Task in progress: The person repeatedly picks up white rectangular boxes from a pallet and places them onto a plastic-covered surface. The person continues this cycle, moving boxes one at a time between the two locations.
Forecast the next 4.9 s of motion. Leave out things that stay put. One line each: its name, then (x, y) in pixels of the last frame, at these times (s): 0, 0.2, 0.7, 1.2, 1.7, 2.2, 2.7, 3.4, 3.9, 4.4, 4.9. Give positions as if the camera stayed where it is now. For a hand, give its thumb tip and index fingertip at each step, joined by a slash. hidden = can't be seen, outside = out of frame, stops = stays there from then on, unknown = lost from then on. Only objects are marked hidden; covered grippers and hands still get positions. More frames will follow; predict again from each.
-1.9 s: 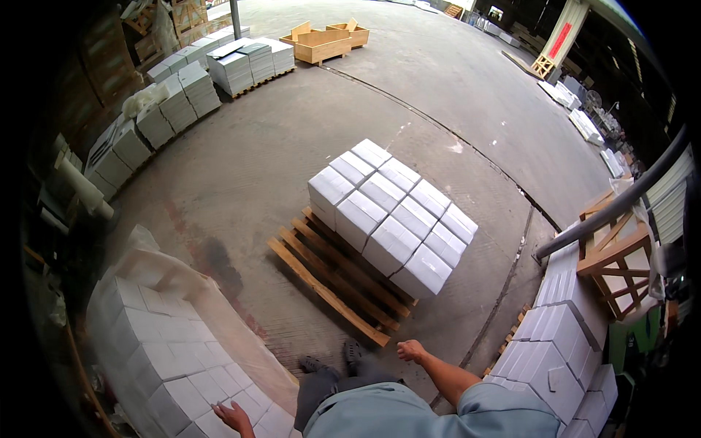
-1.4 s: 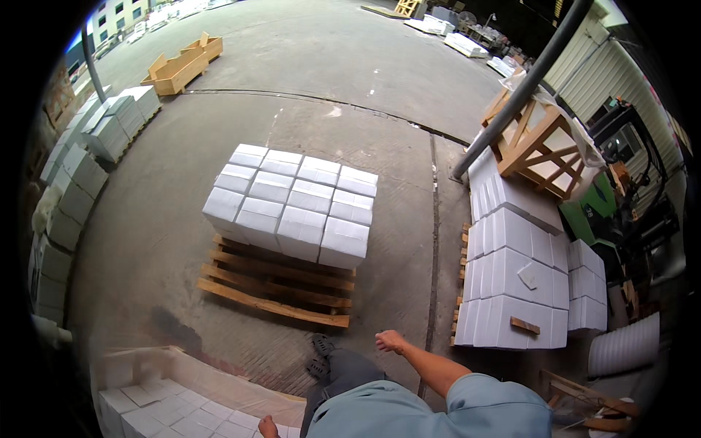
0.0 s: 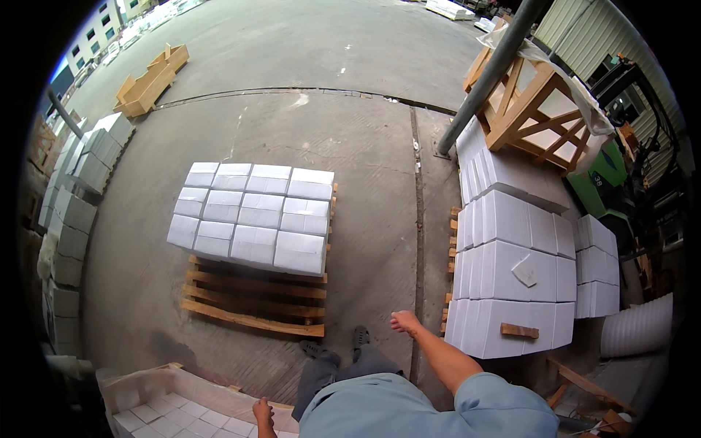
white cardboard box: (299, 253) (299, 253) (299, 253) (299, 253) (301, 257) (304, 264) (318, 273) (318, 279) (324, 300) (306, 335) (296, 381)
left hand: (263, 399)/(265, 400) (255, 385)/(257, 387) (262, 335)/(267, 338) (272, 274)/(275, 278) (277, 266)/(281, 272) (288, 284)/(291, 287) (288, 275)/(297, 277) (290, 276)/(300, 278) (298, 306)/(308, 306) (289, 364)/(299, 360) (283, 411)/(295, 401)
right hand: (391, 314)/(391, 319) (387, 324)/(386, 329) (386, 306)/(387, 312) (305, 244)/(303, 235) (299, 248)/(293, 236) (306, 256)/(299, 246) (329, 243)/(324, 248) (325, 246)/(317, 254) (328, 266)/(325, 274) (300, 313)/(299, 325) (270, 360)/(270, 364)

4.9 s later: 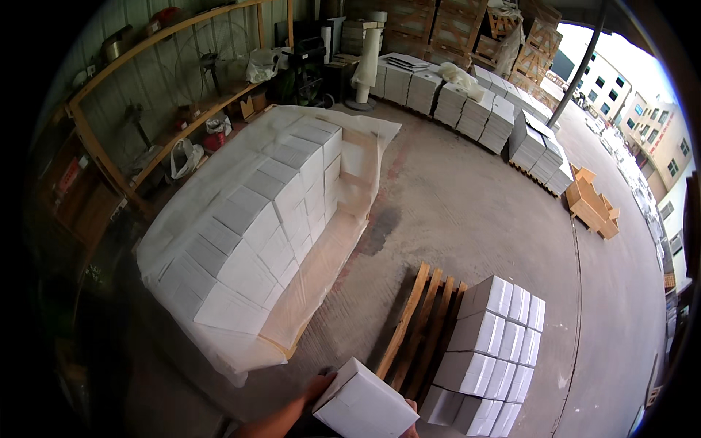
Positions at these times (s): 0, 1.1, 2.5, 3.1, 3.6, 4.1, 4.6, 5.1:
white cardboard box: (364, 405) (379, 287) (356, 223) (354, 221) (353, 212) stops
left hand: (332, 375)/(334, 386) (340, 294)/(342, 296) (333, 228)/(339, 228) (342, 220)/(336, 226) (343, 221)/(338, 227) (328, 270)/(324, 277) (342, 230)/(339, 236) (327, 215)/(319, 213)
right hand: (406, 404)/(400, 400) (411, 275)/(398, 276) (378, 223)/(372, 226) (373, 225)/(366, 226) (378, 231)/(373, 236) (413, 247)/(410, 253) (428, 291)/(423, 297) (427, 324)/(420, 328)

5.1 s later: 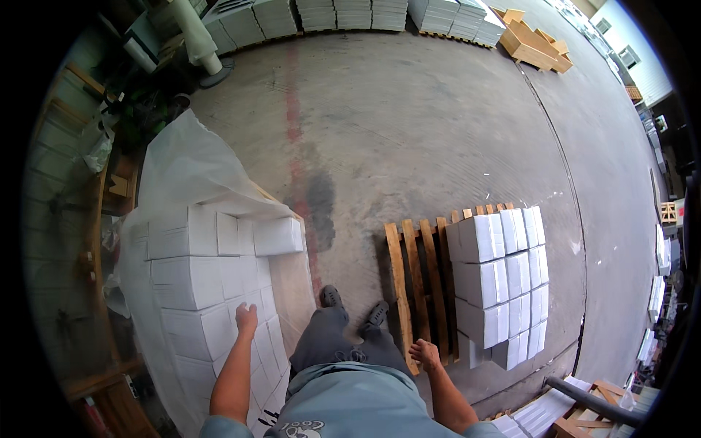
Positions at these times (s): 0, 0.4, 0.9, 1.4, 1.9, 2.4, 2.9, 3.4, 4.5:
left hand: (253, 305)/(244, 303) (194, 277)/(180, 274) (194, 246)/(176, 236) (194, 244)/(179, 233) (193, 244)/(175, 231) (192, 242)/(174, 229) (191, 244)/(172, 230) (191, 240)/(172, 227) (312, 283)/(303, 273)
right hand: (421, 340)/(416, 343) (439, 335)/(434, 338) (419, 306)/(415, 309) (392, 319)/(388, 322) (385, 314)/(380, 317) (385, 313)/(380, 316) (382, 327)/(377, 330) (385, 324)/(379, 327) (422, 382)/(416, 382)

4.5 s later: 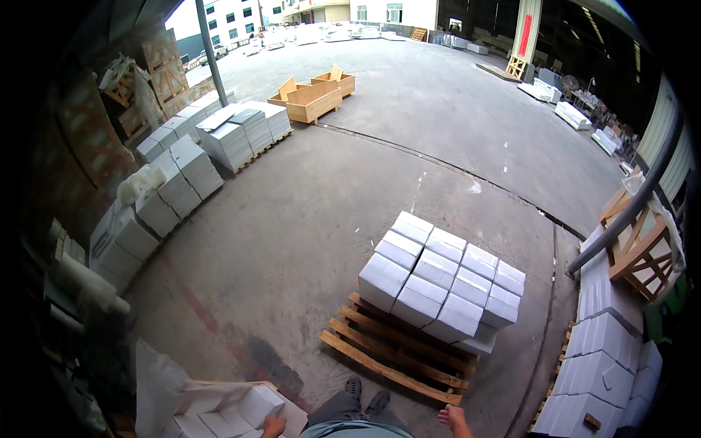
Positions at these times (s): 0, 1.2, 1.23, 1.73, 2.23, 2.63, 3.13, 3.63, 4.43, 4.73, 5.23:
white cardboard box: (455, 319) (455, 319) (455, 319) (455, 319) (455, 319) (455, 319) (451, 320) (452, 323) (446, 336) (444, 356) (423, 382)
left hand: (287, 418)/(278, 417) (347, 417)/(341, 420) (348, 416)/(341, 419) (358, 383)/(352, 385) (365, 385)/(358, 388) (394, 379)/(392, 384) (420, 327)/(424, 328) (425, 322)/(432, 320) (419, 336)/(423, 337) (417, 360)/(422, 359) (387, 401)/(397, 396)
right hand: (447, 406)/(445, 409) (487, 408)/(480, 413) (487, 406)/(480, 411) (484, 402)/(476, 408) (489, 399)/(484, 404) (490, 363)/(486, 368) (474, 305)/(473, 311) (477, 313)/(477, 315) (470, 322)/(462, 325) (465, 337)/(457, 341) (454, 360)/(442, 370)

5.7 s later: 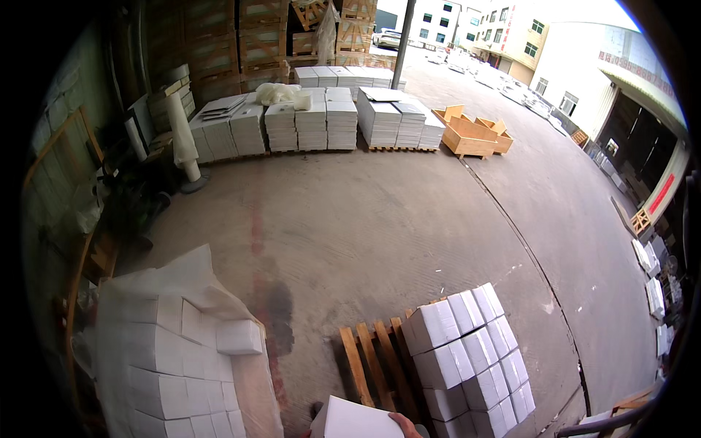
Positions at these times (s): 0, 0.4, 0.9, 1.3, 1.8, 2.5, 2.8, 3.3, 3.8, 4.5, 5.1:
white cardboard box: (356, 422) (299, 415) (294, 397) (275, 386) (250, 372) (238, 367) stops
left hand: (301, 418)/(316, 417) (265, 424)/(273, 417) (272, 419)/(279, 410) (259, 401)/(261, 395) (235, 390)/(240, 385) (231, 378)/(238, 378) (230, 376)/(237, 377) (255, 410)/(257, 415) (244, 420)/(249, 424) (158, 367)/(142, 356) (158, 352)/(141, 334)
right hand: (392, 415)/(379, 417) (333, 385)/(327, 395) (317, 365)/(315, 374) (297, 361)/(295, 368) (272, 351)/(268, 359) (264, 358)/(261, 361) (261, 356)/(260, 360) (327, 365)/(330, 369) (363, 403)/(364, 408) outside outside

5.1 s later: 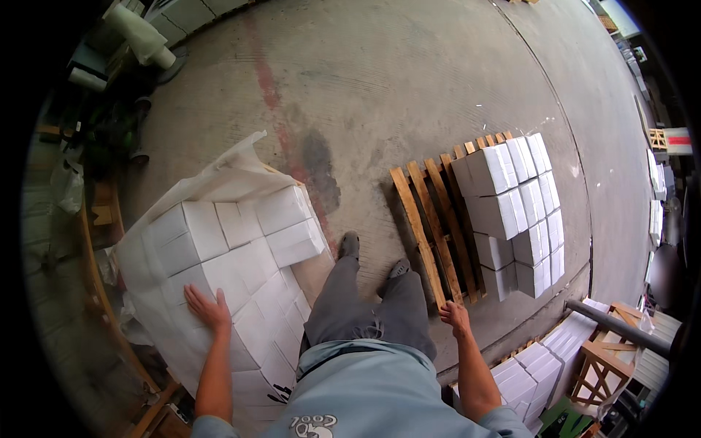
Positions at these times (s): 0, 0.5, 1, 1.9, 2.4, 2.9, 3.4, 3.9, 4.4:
left hand: (216, 291)/(189, 286) (212, 295)/(187, 289) (213, 296)/(187, 289) (213, 294)/(188, 288) (214, 293)/(188, 288) (245, 300)/(224, 294) (348, 355)/(339, 350) (341, 322)/(336, 320) (384, 316)/(378, 318)
right hand: (450, 302)/(445, 304) (430, 324)/(425, 326) (425, 318)/(420, 319) (428, 318)/(423, 320) (446, 315)/(441, 317) (470, 323)/(465, 323) (479, 338)/(473, 337) (466, 360)/(460, 360) (476, 369)/(469, 368)

